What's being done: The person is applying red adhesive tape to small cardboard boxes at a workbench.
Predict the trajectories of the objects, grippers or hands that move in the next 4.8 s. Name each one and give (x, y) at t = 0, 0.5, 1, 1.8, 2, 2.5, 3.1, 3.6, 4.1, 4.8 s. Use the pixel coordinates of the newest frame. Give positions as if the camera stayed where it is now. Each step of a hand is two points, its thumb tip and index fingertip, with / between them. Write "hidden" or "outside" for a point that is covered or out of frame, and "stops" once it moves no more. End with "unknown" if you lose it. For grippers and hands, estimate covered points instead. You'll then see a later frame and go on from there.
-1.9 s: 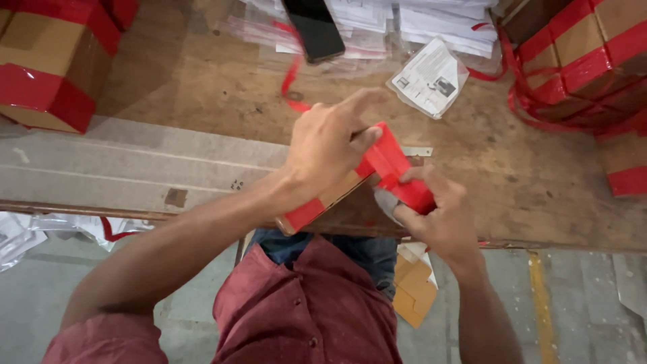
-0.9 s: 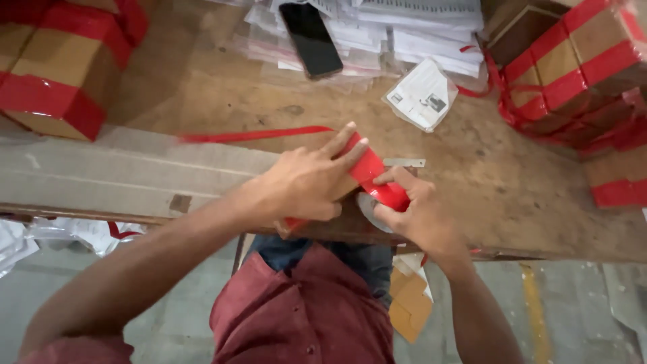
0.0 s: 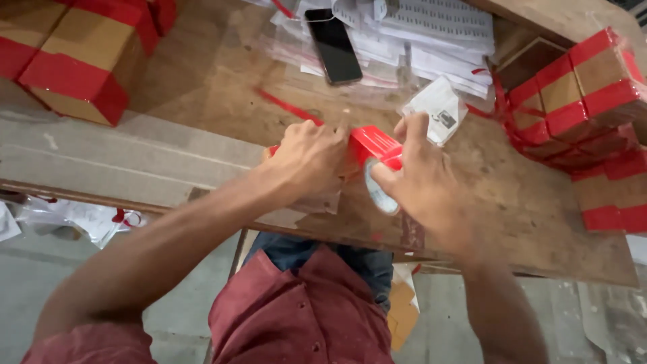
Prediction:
small cardboard box with red tape and label: (315, 160) (315, 156) (318, 143) stops
roll of red adhesive tape: (387, 182) (374, 207) (384, 201) (371, 196) (368, 200) (356, 207) stops
metal cutter blade: (421, 175) (421, 175) (421, 175) (395, 226) (386, 235) (435, 221) (381, 159) (359, 164) (350, 162) (352, 164)
left hand: (337, 175)/(338, 116) (339, 188)/(379, 157) (358, 211)/(381, 177) (373, 212)/(351, 148) (373, 216)/(362, 164) (368, 216)/(356, 177) (353, 201)/(353, 178) (353, 202)/(351, 177) (354, 206)/(351, 177) (355, 208)/(351, 177)
right hand: (374, 167)/(399, 133) (382, 199)/(417, 147) (412, 220)/(426, 181) (385, 259)/(397, 234) (395, 260)/(397, 246) (439, 247)/(446, 246) (409, 175)/(419, 166) (390, 179)/(384, 161) (375, 182)/(360, 159) (376, 190)/(361, 166)

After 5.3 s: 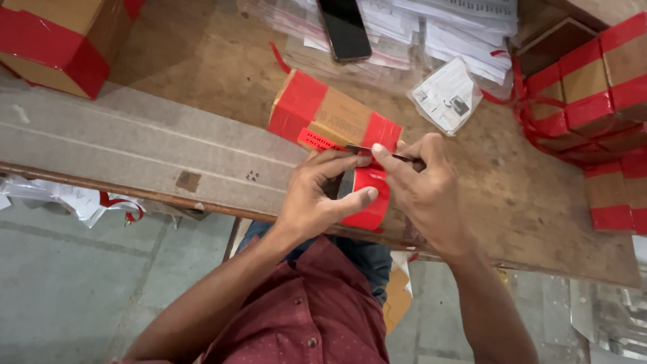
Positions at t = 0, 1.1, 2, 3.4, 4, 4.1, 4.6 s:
metal cutter blade: (378, 153) (391, 158) (393, 156) (382, 157) (384, 154) (383, 154) (392, 159)
left hand: (369, 195)/(366, 160) (368, 194)/(366, 164) (368, 197)/(365, 167) (366, 198)/(363, 168) stops
right hand: (388, 172)/(375, 146) (397, 182)/(384, 150) (401, 174)/(388, 148) (390, 175)/(375, 149) (403, 170)/(383, 150) (401, 169)/(380, 149) (410, 174)/(394, 151)

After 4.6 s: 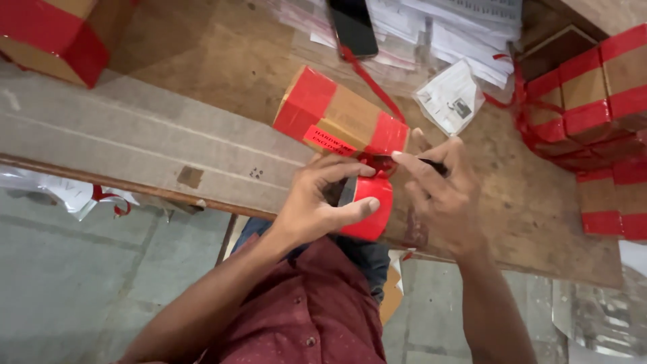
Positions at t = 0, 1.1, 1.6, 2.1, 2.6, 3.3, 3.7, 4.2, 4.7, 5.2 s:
small cardboard box with red tape and label: (341, 117) (341, 117) (341, 117) (341, 117) (341, 117) (352, 128) (355, 127) (361, 142) (382, 153) (356, 125)
roll of red adhesive tape: (365, 207) (372, 209) (371, 205) (369, 201) (377, 215) (403, 233) (395, 233) stops
metal cutter blade: (402, 160) (437, 185) stops
left hand: (371, 206)/(369, 172) (376, 229)/(382, 188) (374, 229)/(380, 184) (374, 226)/(380, 180) (386, 250)/(401, 195) (324, 99)/(315, 100) (318, 165)/(332, 112) (327, 191)/(337, 134) (359, 213)/(337, 143) (345, 216)/(355, 177)
right hand: (415, 175)/(401, 152) (389, 201)/(385, 178) (389, 181)/(386, 175) (397, 177)/(394, 174) (398, 195)/(401, 191) (435, 215)/(435, 216) (425, 213)/(428, 215) (422, 217)/(423, 217) (427, 222)/(429, 226) (425, 222)/(430, 221)

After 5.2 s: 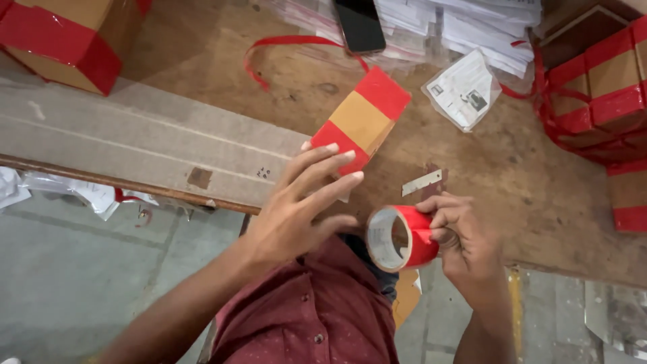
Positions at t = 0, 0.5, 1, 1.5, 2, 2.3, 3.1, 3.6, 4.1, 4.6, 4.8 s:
small cardboard box with red tape and label: (359, 123) (366, 128) (366, 128) (366, 128) (366, 128) (368, 128) (354, 128) (354, 124) (351, 119) (354, 110) (344, 113)
roll of red adhesive tape: (401, 238) (389, 229) (415, 226) (400, 199) (391, 198) (390, 198) (312, 156) (346, 200) (386, 185) stops
metal cutter blade: (422, 182) (422, 182) (422, 182) (422, 182) (422, 182) (422, 182) (422, 182) (422, 182) (422, 182) (451, 180) (420, 186)
left hand: (349, 216)/(358, 177) (395, 238)/(394, 187) (373, 182)/(372, 166) (345, 137)/(346, 123) (304, 131)/(293, 85) (356, 206)/(343, 121) (349, 192)/(286, 103) (339, 189)/(322, 108) (319, 176)/(343, 137) (308, 162)/(327, 110) (290, 183)/(286, 126)
right hand: (433, 223)/(438, 222) (401, 209)/(402, 202) (380, 255)/(437, 202) (383, 209)/(411, 189) (377, 211)/(399, 191) (378, 207)/(399, 190) (341, 125)/(343, 95) (371, 187)/(371, 151) (388, 216)/(422, 146) (389, 240)/(411, 181) (369, 247)/(385, 192)

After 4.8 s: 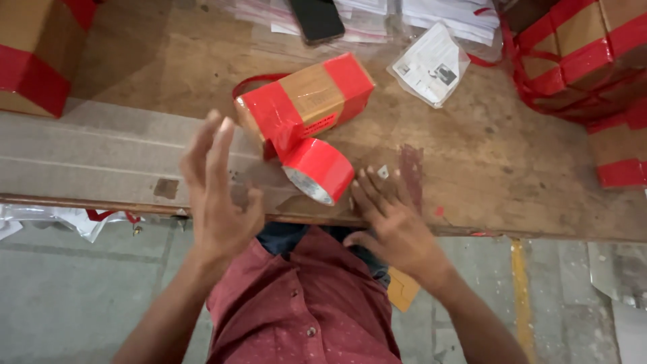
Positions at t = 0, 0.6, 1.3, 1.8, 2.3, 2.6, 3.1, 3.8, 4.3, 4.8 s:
small cardboard box with red tape and label: (305, 101) (305, 101) (305, 101) (305, 101) (305, 101) (305, 101) (305, 101) (292, 115) (100, 36) (15, 54)
roll of red adhesive tape: (317, 172) (283, 187) (279, 200) (277, 204) (281, 204) (278, 215) (274, 219) (276, 240) (280, 235) (290, 212)
metal cutter blade: (380, 175) (414, 182) (293, 139) hidden hidden hidden hidden (391, 160) stops
left hand: (255, 186)/(235, 130) (302, 189)/(287, 141) (295, 179)/(298, 157) (296, 182)/(297, 160) (297, 185)/(299, 162) (299, 192)/(300, 169) (288, 196)/(297, 175) (296, 212)/(304, 186) (303, 208)/(309, 186) (313, 206)/(322, 186)
right hand: (349, 240)/(357, 183) (424, 182)/(419, 176) (310, 150)/(288, 130) (295, 158)/(280, 139) (312, 151)/(302, 135) (316, 142)/(308, 130) (369, 161)/(363, 146) (293, 143)/(268, 83) (107, 97)/(26, 13) (69, 98)/outside

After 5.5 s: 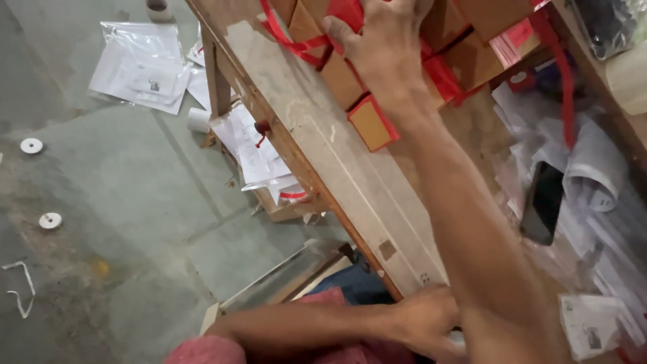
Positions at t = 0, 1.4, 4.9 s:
roll of red adhesive tape: hidden (373, 358) (325, 343)
left hand: (470, 354)/(481, 332) outside unknown
right hand: (325, 27)/outside outside/(458, 345) unknown

